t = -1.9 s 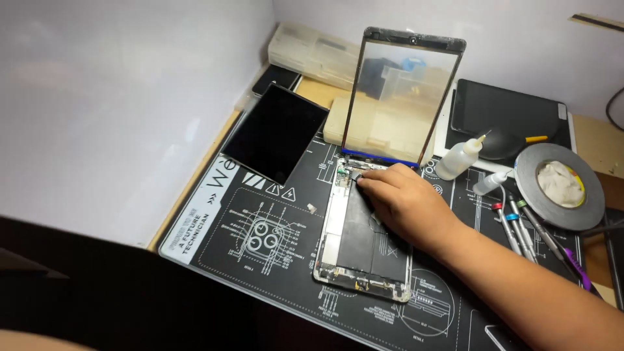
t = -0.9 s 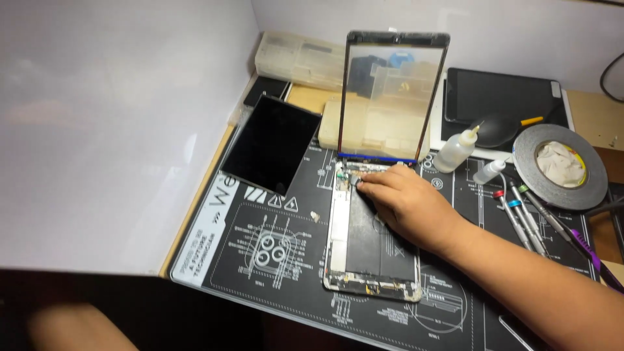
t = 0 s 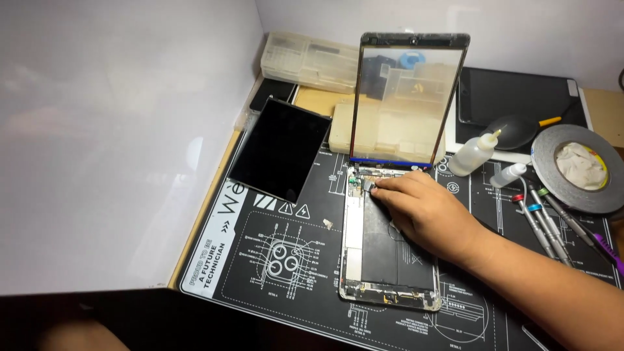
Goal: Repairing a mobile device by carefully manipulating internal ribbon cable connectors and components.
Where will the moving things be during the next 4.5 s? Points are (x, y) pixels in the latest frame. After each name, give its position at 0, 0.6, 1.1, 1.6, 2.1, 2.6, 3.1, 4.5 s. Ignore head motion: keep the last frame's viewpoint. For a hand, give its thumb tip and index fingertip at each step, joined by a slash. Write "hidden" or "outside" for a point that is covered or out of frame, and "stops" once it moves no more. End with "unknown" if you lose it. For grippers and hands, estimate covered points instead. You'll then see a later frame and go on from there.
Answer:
right hand: (385, 199)/(373, 195) (388, 197)/(373, 194) (387, 202)/(374, 193) (389, 197)/(375, 194) (388, 194)/(374, 192) (392, 193)/(373, 186) (405, 189)/(382, 175) (384, 197)/(378, 191)

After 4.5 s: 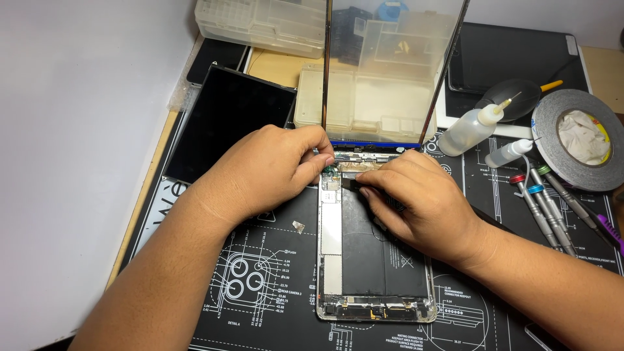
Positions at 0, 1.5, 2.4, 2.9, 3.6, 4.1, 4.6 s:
small flat black metal pry blade: (353, 183) (343, 188) stops
left hand: (323, 157)/(322, 160) (323, 159)/(321, 163) (322, 170)/(326, 164) (322, 169)/(326, 166) (319, 163)/(321, 165) (320, 159)/(319, 164) (318, 177)/(324, 171)
right hand: (364, 187)/(356, 180) (362, 196)/(351, 197) (363, 196)/(348, 190) (363, 196)/(347, 189) (361, 195)/(348, 186) stops

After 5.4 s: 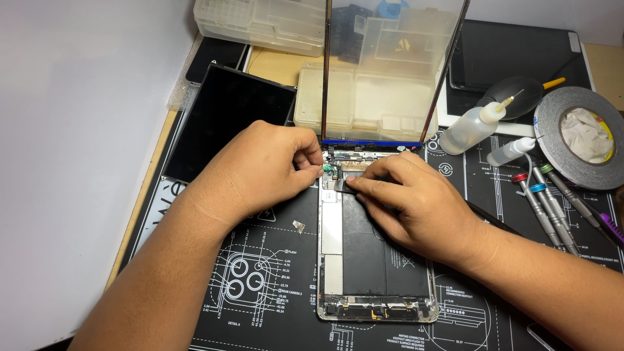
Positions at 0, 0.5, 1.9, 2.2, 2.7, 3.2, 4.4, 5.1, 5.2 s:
small flat black metal pry blade: (344, 186) (344, 187) (343, 186) (343, 186) (343, 186) (345, 178) (349, 173) stops
left hand: (313, 172)/(314, 168) (313, 170)/(315, 169) (318, 161)/(316, 164) (318, 170)/(317, 164) (319, 169)/(318, 163) (321, 172)/(319, 163) (321, 171)/(315, 152) stops
right hand: (363, 192)/(351, 183) (359, 192)/(348, 183) (357, 192)/(348, 184) (357, 192)/(349, 184) (357, 193)/(349, 185) (358, 183)/(349, 177) (366, 177)/(354, 171) stops

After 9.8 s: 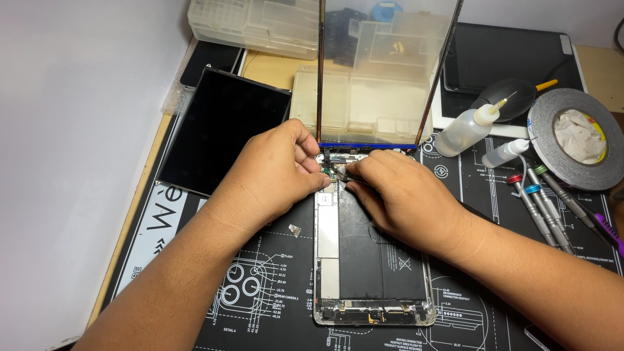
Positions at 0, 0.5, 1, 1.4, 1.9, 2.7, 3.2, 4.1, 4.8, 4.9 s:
small flat black metal pry blade: (344, 175) (344, 174) (343, 175) (343, 174) (343, 175) (343, 174) (345, 175) (370, 162) (452, 164) (463, 162)
right hand: (353, 185)/(352, 176) (353, 184)/(354, 177) (352, 182)/(354, 177) (353, 183)/(355, 177) (352, 183)/(354, 178) (351, 182)/(355, 177) (352, 185)/(353, 176) (374, 164)/(363, 154) (460, 174)/(464, 147) (468, 169)/(478, 148)

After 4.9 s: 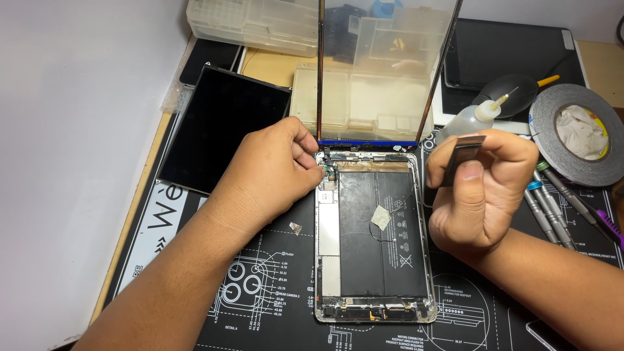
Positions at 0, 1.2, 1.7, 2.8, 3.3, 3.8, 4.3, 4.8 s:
small flat black metal pry blade: (463, 159) (391, 186) (418, 167) (428, 171) (423, 165) (438, 161) (410, 154) (377, 179)
left hand: (315, 173)/(314, 157) (319, 154)/(313, 143) (318, 162)/(311, 143) (318, 180)/(320, 179) (318, 179)/(317, 171) (314, 175)/(320, 171) (329, 178)/(330, 171) (348, 167)/(347, 176)
right hand: (469, 166)/(479, 144) (385, 196)/(383, 179) (403, 174)/(406, 160) (440, 176)/(413, 160) (443, 170)/(407, 161) (450, 168)/(413, 163) (426, 164)/(408, 158) (386, 179)/(387, 174)

